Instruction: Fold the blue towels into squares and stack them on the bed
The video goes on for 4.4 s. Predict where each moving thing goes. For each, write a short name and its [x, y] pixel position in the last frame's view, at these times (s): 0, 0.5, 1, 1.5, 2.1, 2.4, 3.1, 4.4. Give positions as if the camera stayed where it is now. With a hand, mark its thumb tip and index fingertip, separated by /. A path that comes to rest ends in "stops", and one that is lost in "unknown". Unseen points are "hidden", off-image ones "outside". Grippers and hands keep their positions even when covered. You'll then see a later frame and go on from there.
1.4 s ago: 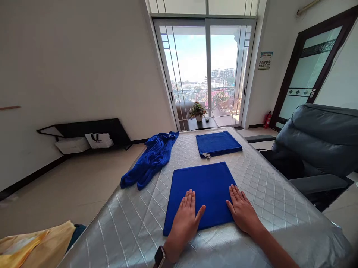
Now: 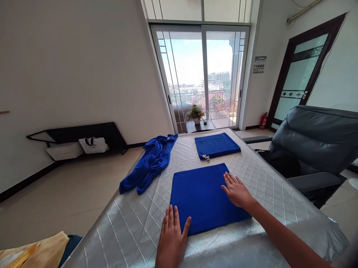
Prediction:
left hand: [189, 219]/[176, 206] [204, 208]/[194, 194] [218, 180]/[211, 172] [180, 180]/[172, 175] [186, 183]/[179, 176] [193, 180]/[185, 173] [191, 175]/[186, 169] [176, 177]/[177, 172]
right hand: [222, 185]/[224, 175] [220, 178]/[223, 169] [221, 178]/[223, 169] [221, 177]/[223, 169] [218, 171]/[219, 164] stops

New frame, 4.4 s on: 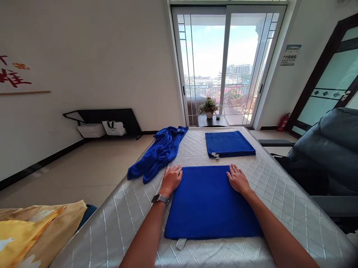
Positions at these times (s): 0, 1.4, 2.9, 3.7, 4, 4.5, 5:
left hand: [182, 172]/[183, 167] [205, 174]/[199, 167] [236, 190]/[232, 178] [189, 197]/[183, 184] [189, 196]/[183, 183] [242, 207]/[237, 190] [196, 216]/[188, 196]
right hand: [227, 173]/[230, 165] [230, 172]/[232, 165] [230, 182]/[232, 172] [231, 186]/[233, 176] [233, 201]/[236, 187] stops

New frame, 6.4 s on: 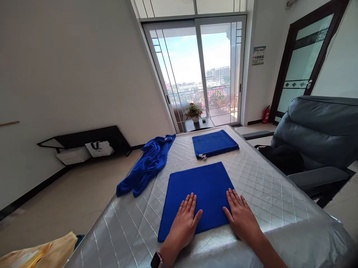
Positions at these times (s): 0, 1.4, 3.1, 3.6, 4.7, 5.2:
blue towel: [199, 194] [195, 199] [206, 206] [212, 136] [212, 140] [212, 140]
left hand: [200, 213]/[196, 197] [166, 243]/[169, 238] unknown
right hand: [223, 207]/[226, 192] [240, 219]/[237, 219] [275, 170]/[265, 157] [233, 106]/[234, 108] [235, 145]/[233, 145] [233, 145]/[232, 145]

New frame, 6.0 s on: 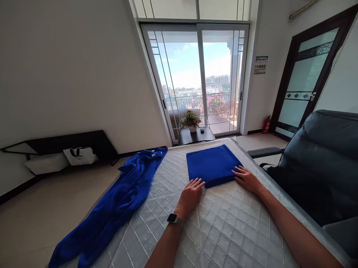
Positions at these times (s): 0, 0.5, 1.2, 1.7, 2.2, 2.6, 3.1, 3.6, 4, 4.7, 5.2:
blue towel: [130, 198] [130, 198] [128, 212] outside outside outside outside outside [193, 224] [195, 258] outside
left hand: [201, 188]/[206, 183] [191, 201]/[193, 188] outside outside [153, 266]/[161, 254] [134, 253]/[145, 244] outside outside/[31, 257] outside unknown
right hand: [235, 177]/[231, 171] [241, 184]/[237, 174] [204, 247]/[203, 243] outside unknown

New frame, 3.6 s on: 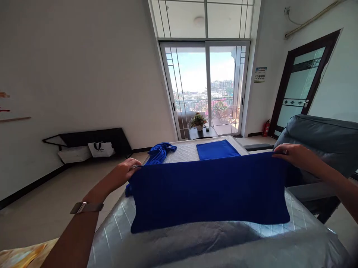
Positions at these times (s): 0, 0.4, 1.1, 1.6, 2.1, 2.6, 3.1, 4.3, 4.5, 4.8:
blue towel: [210, 190] [206, 165] [203, 202] [205, 204] stops
left hand: [143, 165]/[141, 167] [126, 187]/[129, 181] unknown
right hand: [272, 157]/[275, 153] [276, 158]/[277, 156] [280, 207]/[278, 206] [255, 170]/[254, 174] [247, 168]/[249, 170] [240, 171]/[240, 167] [242, 173]/[242, 168] [243, 173]/[245, 167] [246, 172]/[249, 167] [247, 171]/[250, 166]

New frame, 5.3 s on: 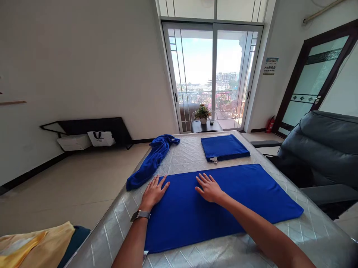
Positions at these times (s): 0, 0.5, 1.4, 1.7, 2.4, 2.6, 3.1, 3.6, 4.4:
right hand: [196, 187]/[197, 176] [251, 170]/[253, 164] [204, 188]/[206, 174] [208, 203]/[209, 187] [264, 187]/[263, 178] [227, 187]/[225, 175] [250, 170]/[249, 164] [256, 168]/[256, 163] [208, 183]/[209, 173]

